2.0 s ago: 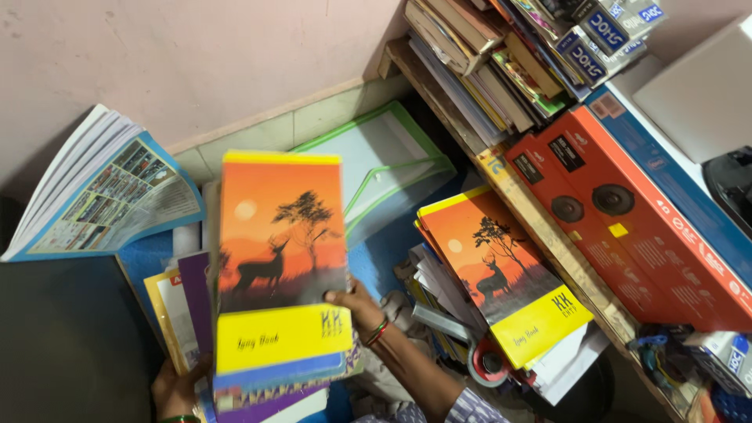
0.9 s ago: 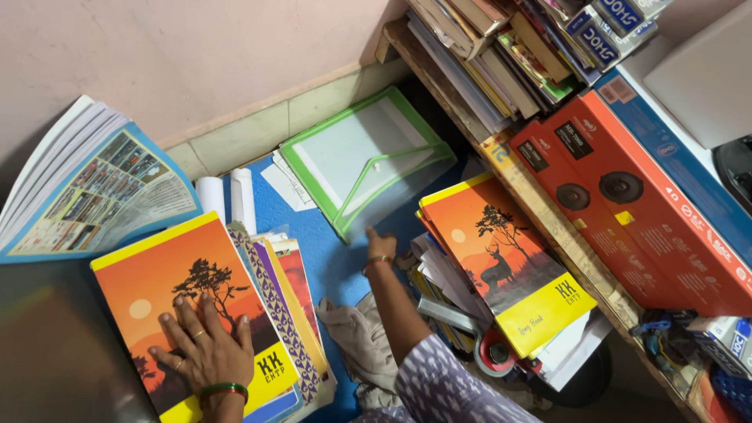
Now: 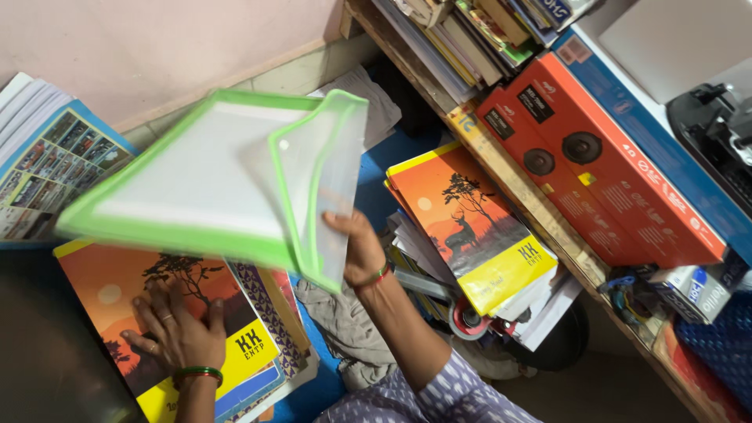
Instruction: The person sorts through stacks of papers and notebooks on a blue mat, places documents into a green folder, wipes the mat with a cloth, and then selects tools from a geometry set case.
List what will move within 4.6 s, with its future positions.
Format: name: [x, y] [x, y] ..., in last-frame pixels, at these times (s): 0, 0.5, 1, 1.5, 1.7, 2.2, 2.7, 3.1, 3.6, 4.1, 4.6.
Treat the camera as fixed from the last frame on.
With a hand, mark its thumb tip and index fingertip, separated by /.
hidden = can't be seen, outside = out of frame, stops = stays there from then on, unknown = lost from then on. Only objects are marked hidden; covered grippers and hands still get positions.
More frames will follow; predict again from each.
clear plastic folder with green trim: [235, 186] [199, 305] [184, 303] [192, 312] stops
bunch of white handwritten papers: [370, 103] [370, 103] [370, 103] [370, 103] [370, 103] [370, 103] [370, 103] [298, 98] [307, 103] [324, 112] [213, 203]
left hand: [219, 299]/[171, 279] [209, 337]/[161, 315] [206, 327]/[164, 303] [207, 314]/[165, 298] [203, 321]/[161, 304] [204, 315]/[164, 298] [201, 318]/[161, 299] [203, 316]/[163, 303] [202, 315]/[164, 303] [199, 313]/[158, 300] [202, 313]/[165, 299]
right hand: [330, 219]/[314, 201] [293, 332]/[285, 310] [282, 325]/[282, 303] [339, 199]/[339, 175] [342, 198]/[340, 192] [303, 193]/[299, 192] [288, 187]/[302, 175] [268, 188]/[297, 149] [294, 167]/[294, 140] [314, 158]/[312, 151] [260, 274]/[257, 259]

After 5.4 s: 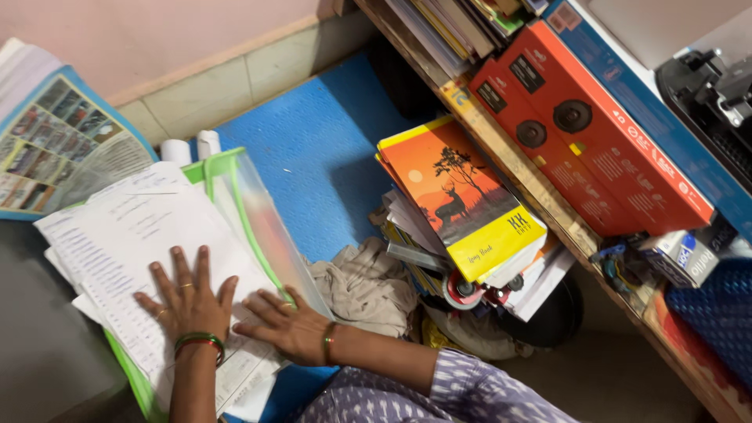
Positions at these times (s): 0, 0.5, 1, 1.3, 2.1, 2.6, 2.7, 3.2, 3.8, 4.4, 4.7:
bunch of white handwritten papers: [165, 282] [151, 271] stops
grey-beige cloth: [367, 291] [347, 277] [360, 174] [362, 99] [276, 129] [253, 128] [262, 129] [273, 168] [318, 158] [328, 171] [365, 126]
left hand: [237, 275]/[203, 243] [228, 277]/[195, 248] [222, 287]/[188, 262] [201, 286]/[216, 279] [224, 317]/[187, 297] [219, 294]/[183, 276] [216, 297]/[181, 279] [219, 283]/[185, 264] [218, 284]/[183, 265] [215, 296]/[178, 274] [217, 285]/[182, 269]
right hand: [271, 337]/[243, 326] [359, 294]/[346, 268] [344, 168]/[351, 179] [360, 113]/[381, 104] [279, 153]/[263, 124] [266, 131]/[254, 117] [260, 148]/[252, 119] [279, 201]/[258, 186] [335, 172]/[336, 149] [339, 174]/[345, 156] [352, 132]/[372, 119]

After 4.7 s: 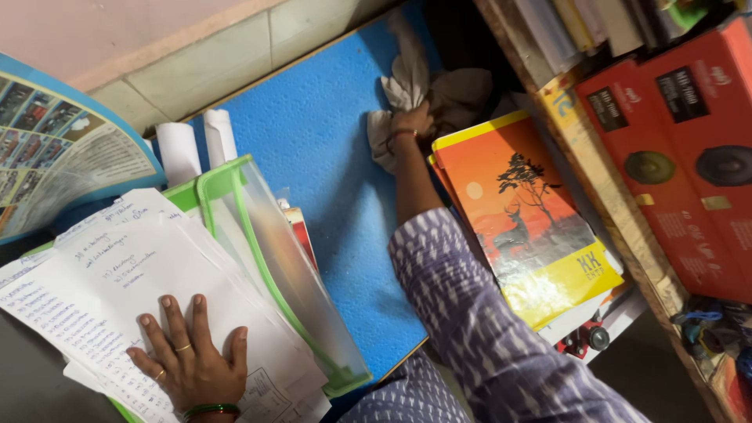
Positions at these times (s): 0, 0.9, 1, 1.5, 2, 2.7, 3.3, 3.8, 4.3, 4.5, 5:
clear plastic folder with green trim: [273, 261] [273, 261] [273, 261] [301, 285] [306, 296] outside stops
bunch of white handwritten papers: [159, 311] [159, 311] [159, 311] [211, 322] [202, 322] [217, 352] stops
grey-beige cloth: [417, 106] [343, 229] [356, 253] [383, 240] [375, 253] [378, 296] outside [388, 308] [363, 364] outside [368, 266]
left hand: [240, 330]/[198, 303] [244, 318]/[203, 291] [244, 321]/[203, 291] [304, 381]/[293, 338] [300, 387]/[311, 338] [304, 380]/[309, 332] [325, 387]/[319, 349] [302, 382]/[307, 335] [299, 377]/[303, 328] [302, 377]/[303, 329] [305, 379]/[304, 331]
right hand: [400, 112]/[426, 97] [333, 254]/[316, 251] [345, 274]/[329, 277] [402, 269]/[389, 249] [405, 282]/[375, 252] [420, 315]/[403, 294] outside [407, 310]/[394, 280] [362, 383]/[349, 369] outside [391, 286]/[382, 255]

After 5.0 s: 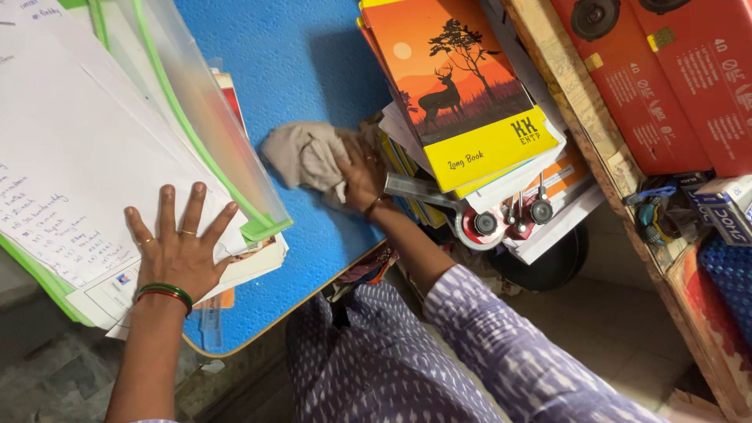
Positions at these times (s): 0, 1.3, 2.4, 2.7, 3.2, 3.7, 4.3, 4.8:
grey-beige cloth: [311, 159] [344, 230] stops
orange deer notebooks bundled with white sheets: [456, 85] [456, 85] [450, 72] [390, 89] [337, 151] [338, 177] [288, 49] outside
left hand: [233, 258]/[231, 205] [225, 228]/[198, 177] [421, 60]/[406, 36] [352, 64]/[354, 45] [274, 115]/[288, 113] [282, 179]/[283, 166] [249, 25]/outside outside
right hand: [338, 185]/[327, 150] [467, 164]/[488, 120] [531, 143]/[555, 113] [512, 161]/[542, 126] [505, 161]/[538, 128] [498, 165]/[538, 127] [505, 166]/[542, 132] [505, 171]/[540, 131]

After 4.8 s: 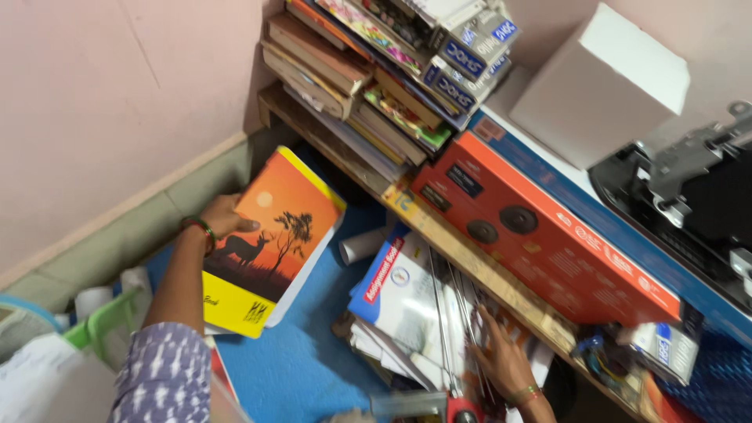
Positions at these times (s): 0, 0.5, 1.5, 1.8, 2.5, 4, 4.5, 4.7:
orange deer notebooks bundled with white sheets: [268, 244] [213, 239] [223, 247] stops
black flap pouch: [341, 188] [341, 188] [334, 209] [311, 170] [275, 312] outside outside outside
left hand: [257, 227]/[256, 205] [199, 218]/[190, 195] [337, 182]/[339, 181] [322, 189]/[320, 188] [253, 331]/[284, 313] outside outside outside
right hand: [467, 346]/[481, 302] [465, 348]/[481, 311] [457, 340]/[474, 307] [456, 349]/[472, 310] [464, 353]/[480, 316] outside [478, 395]/[452, 394] [477, 420]/[445, 416]

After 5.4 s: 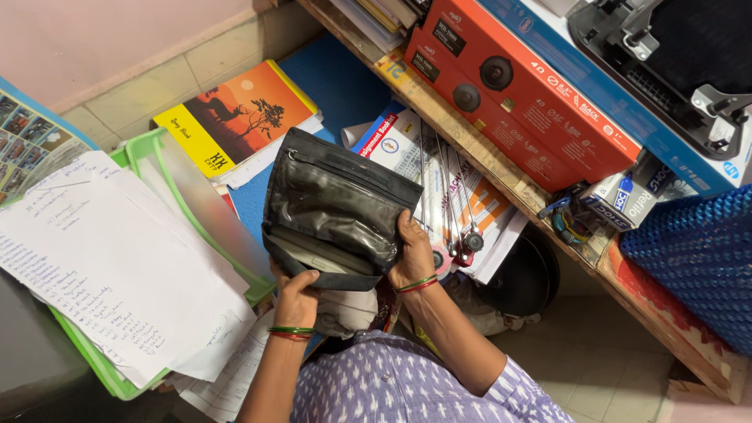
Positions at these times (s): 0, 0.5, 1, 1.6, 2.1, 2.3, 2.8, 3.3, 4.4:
black flap pouch: [338, 214] [334, 220] [330, 239] [332, 256] [329, 270] [327, 273] [319, 280] [282, 293] [253, 296]
flat pale grey device: [315, 254] [313, 256] [316, 262] [329, 262] hidden hidden hidden hidden [308, 251]
left hand: [314, 275]/[277, 243] [310, 279]/[259, 250] [310, 278]/[252, 269] [278, 288]/[250, 283] [250, 270]/[260, 268] [250, 282]/[256, 278] [243, 289]/[250, 284] [207, 310]/[211, 299] [198, 310]/[189, 283]
right hand: [408, 208]/[386, 209] [403, 215]/[390, 219] [353, 265]/[337, 255] [326, 282]/[320, 237] [330, 284]/[319, 255] [322, 285]/[316, 261] [322, 287]/[311, 267] [274, 292]/[271, 273] [309, 259]/[312, 239]

